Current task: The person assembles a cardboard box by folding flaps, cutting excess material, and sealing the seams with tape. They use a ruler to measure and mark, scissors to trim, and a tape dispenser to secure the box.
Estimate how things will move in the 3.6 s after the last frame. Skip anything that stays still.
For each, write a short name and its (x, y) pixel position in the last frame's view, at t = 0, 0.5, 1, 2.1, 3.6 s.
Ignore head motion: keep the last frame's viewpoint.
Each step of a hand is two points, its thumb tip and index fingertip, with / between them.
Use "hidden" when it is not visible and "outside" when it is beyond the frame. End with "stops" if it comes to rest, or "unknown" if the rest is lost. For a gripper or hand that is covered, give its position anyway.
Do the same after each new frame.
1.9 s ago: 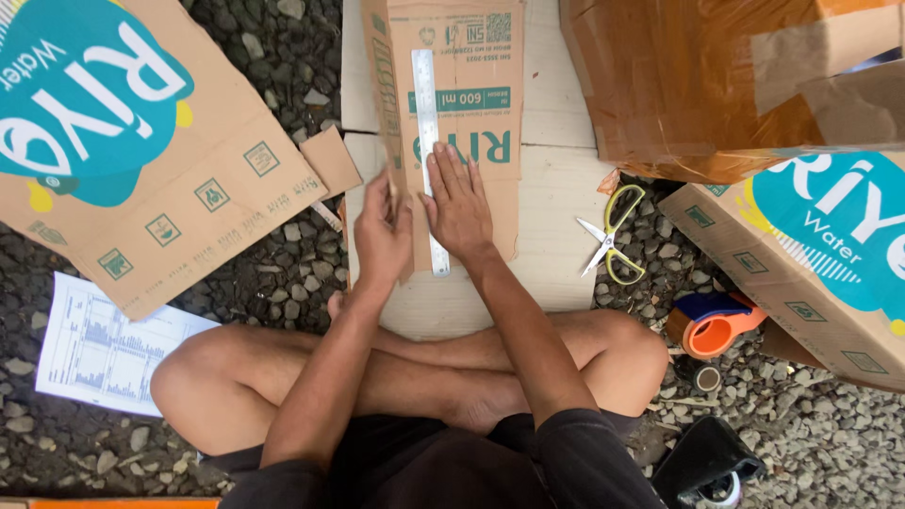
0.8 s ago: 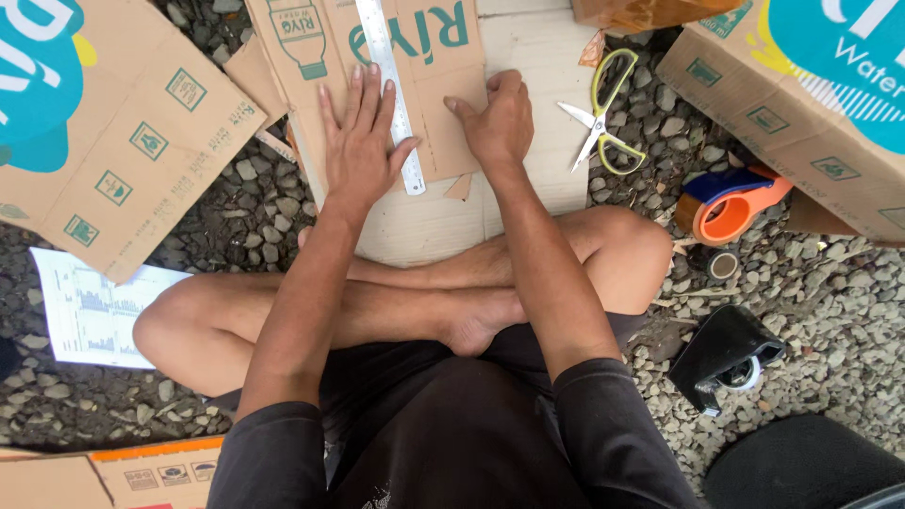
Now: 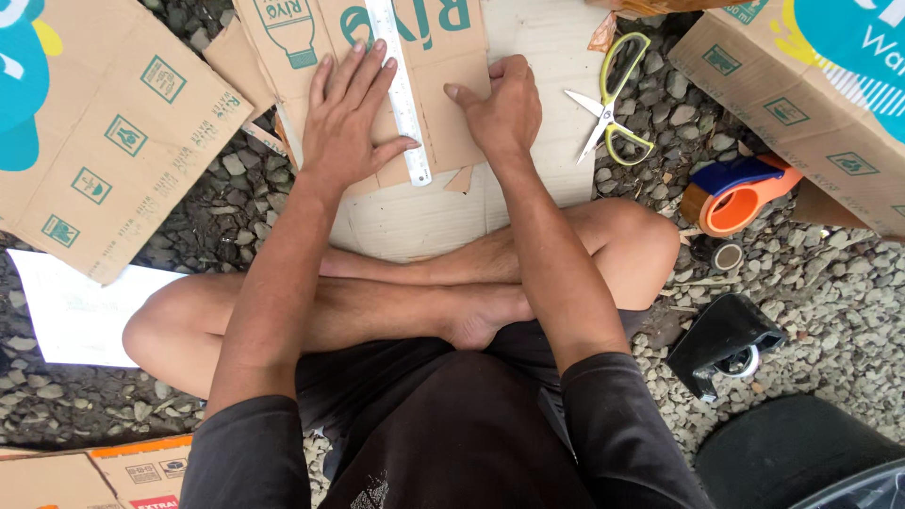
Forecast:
creased Riyo cardboard sheet: (368, 35) (328, 10) (281, 28) (245, 71) (642, 356)
steel ruler: (397, 68) (371, 47) (361, 68) (348, 142) (53, 388)
left hand: (424, 148)/(396, 53) (407, 126)/(368, 21) (387, 168)/(356, 80) (349, 182)/(277, 148) (71, 432)/(92, 376)
right hand: (448, 87)/(493, 73) (410, 66)/(446, 50) (382, 115)/(394, 91) (391, 244)/(392, 194) (610, 453)/(612, 414)

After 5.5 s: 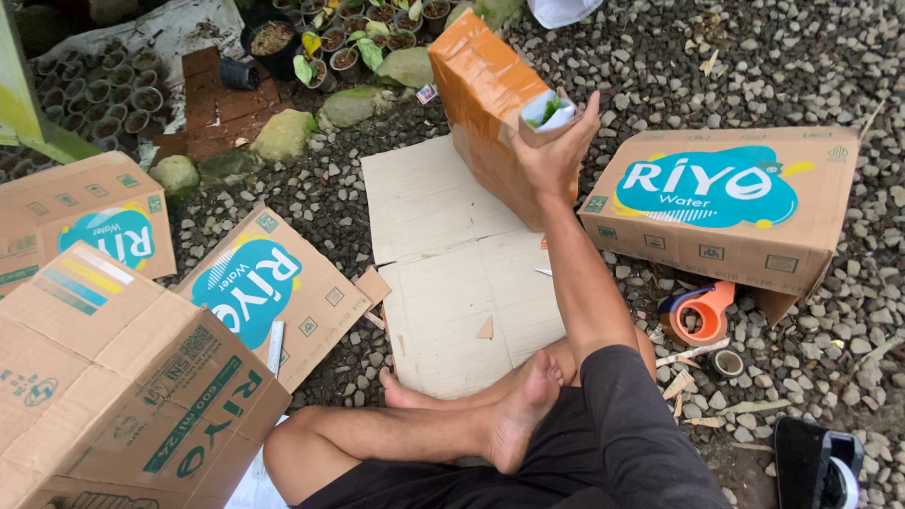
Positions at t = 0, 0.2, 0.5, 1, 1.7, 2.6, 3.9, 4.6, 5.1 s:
creased Riyo cardboard sheet: hidden (109, 405) (94, 372) (114, 292) (369, 277) (418, 277) (454, 269) (413, 272) (390, 274)
orange-taped plant package: (498, 116) (488, 131) (456, 227) (433, 294) hidden (510, 302) hidden hidden hidden
right hand: (511, 128)/(599, 89) (506, 156)/(591, 114) (480, 223)/(556, 161) (486, 282)/(520, 202) (506, 312)/(529, 238) (507, 356)/(537, 246) (511, 341)/(512, 267) (500, 338)/(506, 249) (497, 344)/(500, 258)

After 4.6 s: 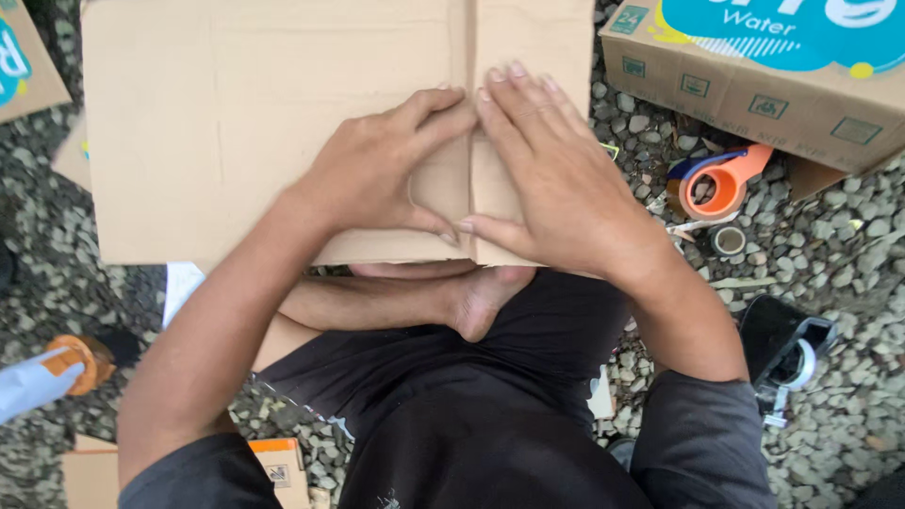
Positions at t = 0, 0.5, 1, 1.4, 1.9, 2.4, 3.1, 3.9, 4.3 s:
creased Riyo cardboard sheet: (339, 120) (312, 119) (316, 138) (283, 144) (282, 152) (274, 160) (260, 147) (298, 136) (308, 124)
orange-taped plant package: hidden hidden hidden (522, 166) (500, 173) (504, 142) hidden hidden hidden
left hand: (447, 239)/(472, 102) (429, 234)/(426, 93) (406, 277)/(420, 104) (414, 266)/(417, 104) (404, 215)/(405, 124) (409, 219)/(410, 119) (418, 260)/(411, 93) (417, 255)/(394, 78) (410, 248)/(376, 69)
right hand: (468, 223)/(485, 88) (464, 230)/(476, 103) (465, 243)/(475, 126) (577, 194)/(602, 114) (494, 231)/(506, 129) (383, 199)/(355, 179) (482, 177)/(471, 155) (470, 194)/(494, 118) (464, 180)/(447, 105)

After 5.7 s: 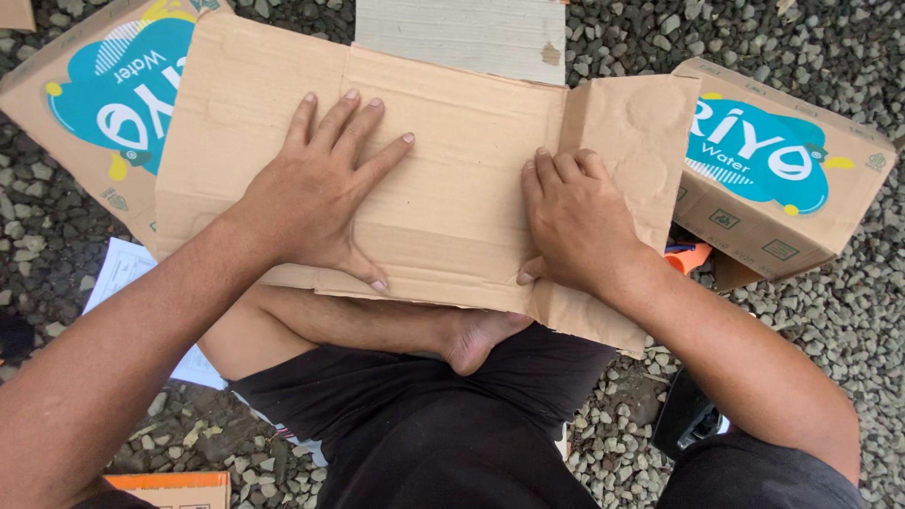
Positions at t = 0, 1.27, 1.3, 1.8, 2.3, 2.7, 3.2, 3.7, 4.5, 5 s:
creased Riyo cardboard sheet: (417, 184) (362, 147) (359, 145) (343, 149) (338, 151) (359, 141) (355, 147) (363, 161) (335, 176) (344, 181)
left hand: (379, 299)/(404, 140) (363, 266)/(339, 145) (360, 265)/(336, 169) (135, 183)/(251, 144) (202, 215)/(240, 142) (269, 290)/(281, 237) (340, 266)/(342, 250) (344, 274)/(342, 258) (234, 234)/(269, 200) (294, 300)/(333, 262)
right hand: (531, 284)/(538, 158) (406, 265)/(402, 103) (407, 265)/(404, 103) (405, 260)/(406, 90) (406, 264)/(400, 90) (406, 268)/(404, 93) (409, 271)/(396, 96) (397, 279)/(408, 108) (409, 284)/(415, 112) (411, 278)/(415, 117)

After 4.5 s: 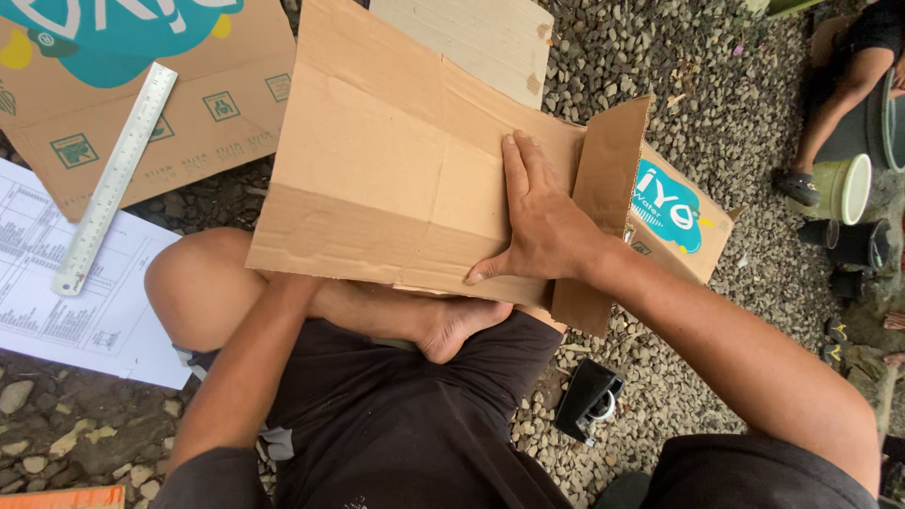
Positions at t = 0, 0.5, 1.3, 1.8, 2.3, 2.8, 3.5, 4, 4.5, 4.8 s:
creased Riyo cardboard sheet: (445, 177) (445, 182) (447, 198) (477, 203) (498, 216) (490, 209) (510, 215) (519, 213) (515, 217) (520, 210)
left hand: (353, 216)/(375, 185) (401, 290)/(414, 255) (489, 290)/(527, 181) (510, 279)/(537, 216) (528, 294)/(552, 222) (531, 298)/(540, 221) (520, 318)/(534, 221) (511, 310)/(525, 226) (506, 303)/(523, 226) (517, 305)/(535, 215)
right hand: (473, 284)/(515, 136) (472, 279)/(513, 140) (585, 263)/(603, 208) (613, 280)/(591, 232) (571, 277)/(579, 236) (549, 279)/(573, 235) (612, 316)/(622, 287) (665, 433)/(636, 444) (554, 333)/(577, 275) (612, 323)/(620, 289)

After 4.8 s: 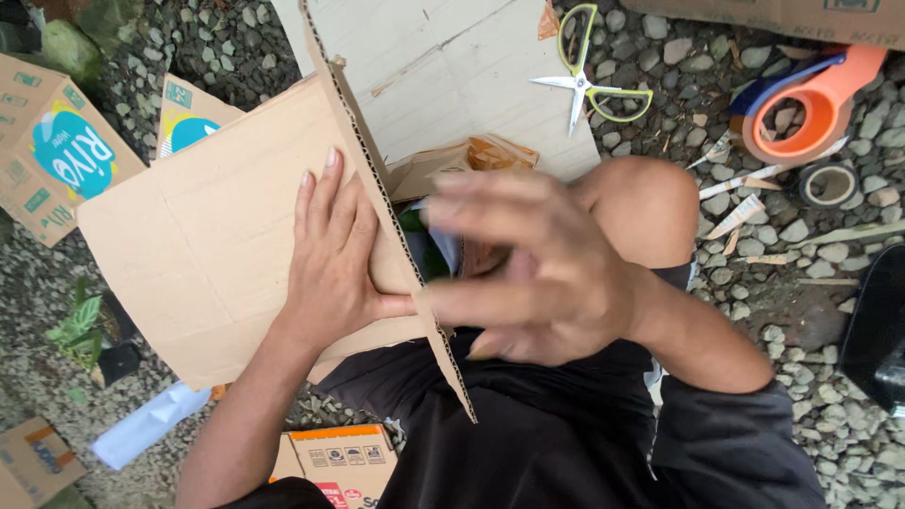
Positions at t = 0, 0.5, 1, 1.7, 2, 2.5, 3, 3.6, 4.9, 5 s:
creased Riyo cardboard sheet: (262, 240) (290, 227) (271, 233) (287, 251) (289, 252) (289, 255) (275, 260) (284, 237) (230, 238) (241, 245)
left hand: (437, 301)/(371, 180) (438, 326)/(394, 183) (440, 328)/(405, 169) (441, 328)/(396, 190) (442, 327)/(392, 196) (455, 317)/(386, 187) (442, 324)/(387, 186) (442, 288)/(387, 148) (336, 303)/(254, 162) (335, 308)/(259, 158)
right hand: (472, 340)/(444, 280) (496, 244)/(489, 229) (521, 220)/(520, 206) (551, 214)/(546, 206) (556, 217)/(550, 208) (539, 224)/(530, 187) (587, 174)/(591, 128) (516, 203)/(526, 139) (495, 208)/(501, 142) (494, 208)/(501, 143)

